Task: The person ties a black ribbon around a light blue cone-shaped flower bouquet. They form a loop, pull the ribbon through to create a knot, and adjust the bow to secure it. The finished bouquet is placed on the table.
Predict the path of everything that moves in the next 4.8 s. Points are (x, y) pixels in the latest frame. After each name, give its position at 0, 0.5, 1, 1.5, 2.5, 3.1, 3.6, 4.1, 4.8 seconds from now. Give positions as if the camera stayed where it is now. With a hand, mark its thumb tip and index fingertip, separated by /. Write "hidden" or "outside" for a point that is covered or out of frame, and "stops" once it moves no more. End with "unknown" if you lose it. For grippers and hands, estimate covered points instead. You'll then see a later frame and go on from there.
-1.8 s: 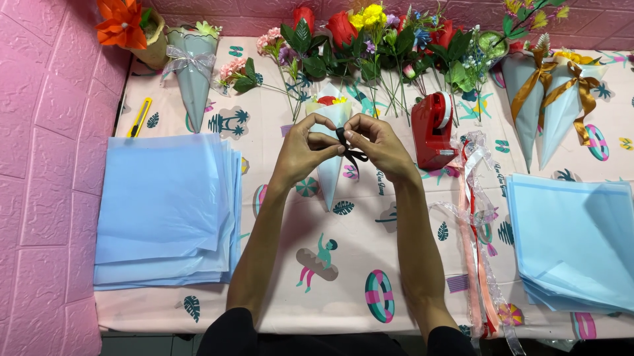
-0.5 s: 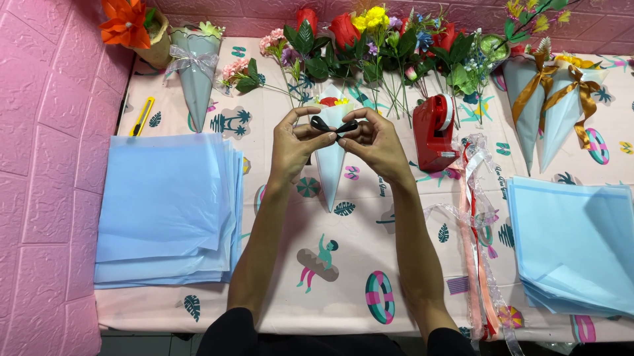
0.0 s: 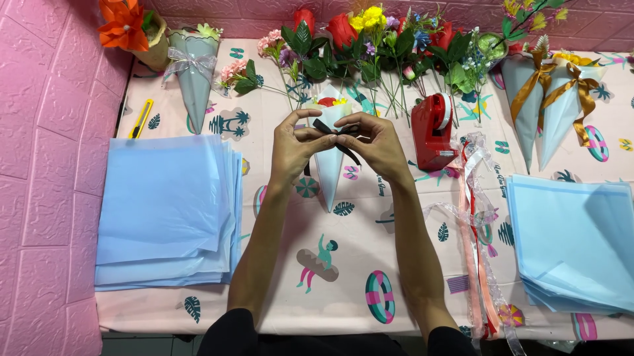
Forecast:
left hand: (337, 139)/(322, 115) (323, 125)/(323, 125) (333, 142)/(320, 111) (333, 142)/(334, 120) (326, 129)/(329, 127) (331, 140)/(327, 120) (331, 148)/(327, 113) (338, 151)/(327, 114) (329, 140)/(327, 135)
right hand: (335, 138)/(335, 122) (339, 139)/(339, 135) (344, 134)/(344, 130) (341, 135)/(341, 131) (336, 137)/(337, 127) (336, 142)/(338, 128) (343, 128)/(346, 119) (335, 136)/(332, 125) (331, 147)/(330, 141)

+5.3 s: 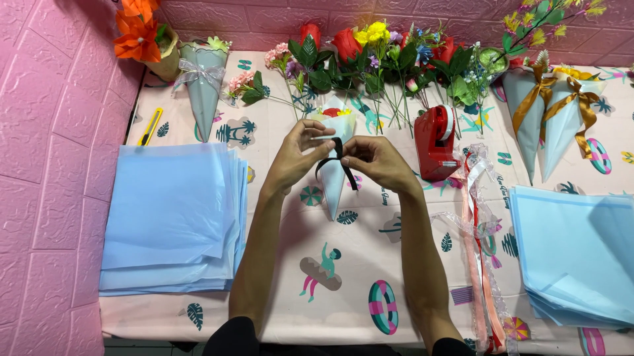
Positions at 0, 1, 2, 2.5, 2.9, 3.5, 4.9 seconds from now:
black ribbon bow: (338, 157) (339, 142) (337, 150) (339, 145) (340, 142) (336, 147) (338, 157)
left hand: (332, 143)/(324, 129) (337, 137)/(337, 137) (335, 147)/(331, 140) (338, 143)/(336, 135) (341, 143)/(334, 135) (333, 140)/(332, 138) (328, 141)/(324, 126)
right hand: (340, 164)/(337, 159) (339, 149)/(341, 136) (339, 155)/(340, 145) (340, 156)/(345, 133) (343, 146)/(344, 136) (337, 150)/(340, 144) (342, 162)/(341, 154)

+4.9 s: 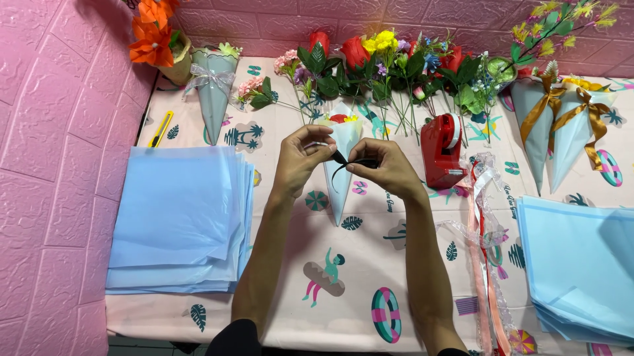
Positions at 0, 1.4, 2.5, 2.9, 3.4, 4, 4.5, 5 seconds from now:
black ribbon bow: (345, 163) (343, 159) (350, 155) (356, 149) (363, 147) (352, 155) (347, 155) (324, 170)
left hand: (335, 147)/(331, 132) (335, 149)/(338, 137) (338, 145)/(334, 128) (346, 175)/(359, 166) (348, 164)/(360, 156) (353, 156)/(354, 147) (346, 149)/(345, 149) (301, 141)/(294, 128)
right hand: (348, 168)/(347, 160) (347, 165)/(345, 157) (352, 163)/(353, 159) (358, 152)/(357, 148) (364, 146)/(365, 142) (349, 161)/(354, 143) (348, 154)/(350, 155) (407, 142)/(415, 131)

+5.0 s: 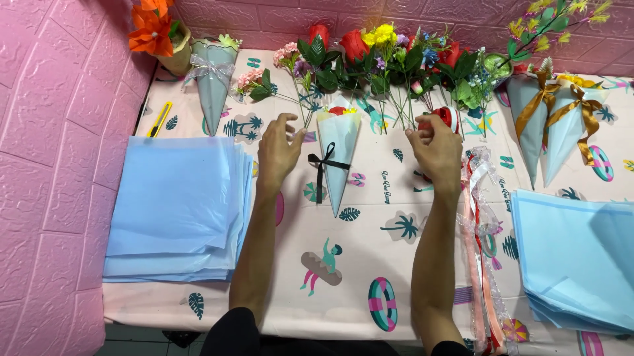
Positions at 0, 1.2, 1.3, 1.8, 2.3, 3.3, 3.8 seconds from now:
black ribbon bow: (325, 162) (325, 162) (325, 162) (325, 162) (325, 162) (341, 149) (320, 135)
piece of clear tape: hidden (456, 149) (454, 156) (458, 168) (469, 126) (362, 134) (374, 119)
left hand: (303, 131)/(295, 118) (297, 140)/(303, 148) (299, 140)/(301, 151) (298, 141)/(297, 157) (302, 137)/(307, 141) (313, 168)/(335, 150) (317, 130)/(317, 124)
right hand: (409, 133)/(416, 122) (459, 153)/(461, 149) (455, 157)/(457, 159) (453, 178)/(462, 170) (471, 123)/(477, 122) (358, 144)/(391, 89) (374, 122)/(376, 114)

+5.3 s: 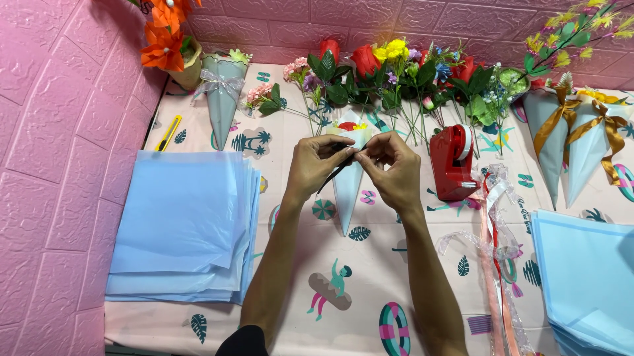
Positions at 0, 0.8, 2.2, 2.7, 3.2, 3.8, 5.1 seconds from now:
black ribbon bow: (347, 154) (347, 157) (347, 154) (348, 152) (343, 168) stops
left hand: (355, 150)/(356, 142) (354, 149)/(356, 137) (353, 151)/(354, 137) (352, 155)/(353, 139) (336, 170)/(325, 149) (337, 183)/(328, 163) (348, 178)/(322, 155)
right hand: (357, 153)/(369, 148) (358, 158)/(362, 156) (351, 155)/(355, 153) (353, 155)/(357, 149) (349, 168)/(352, 161) (353, 170)/(354, 163) (352, 173)/(348, 164)

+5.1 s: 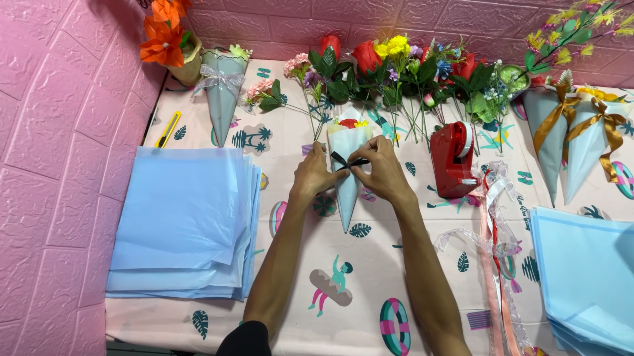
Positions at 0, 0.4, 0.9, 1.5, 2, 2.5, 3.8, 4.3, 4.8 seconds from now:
left hand: (350, 174)/(323, 152) (351, 175)/(324, 152) (350, 180)/(328, 159) (350, 184)/(330, 158) (352, 186)/(331, 150) (347, 156)/(350, 150) (352, 153)/(355, 147) (351, 157)/(356, 151) (352, 159)/(355, 153)
right hand: (354, 169)/(350, 161) (355, 160)/(352, 154) (357, 160)/(356, 159) (354, 168)/(355, 164) (358, 162)/(358, 160) (352, 164)/(355, 149) (360, 155)/(362, 152) (359, 159)/(360, 158) (358, 159)/(358, 159)

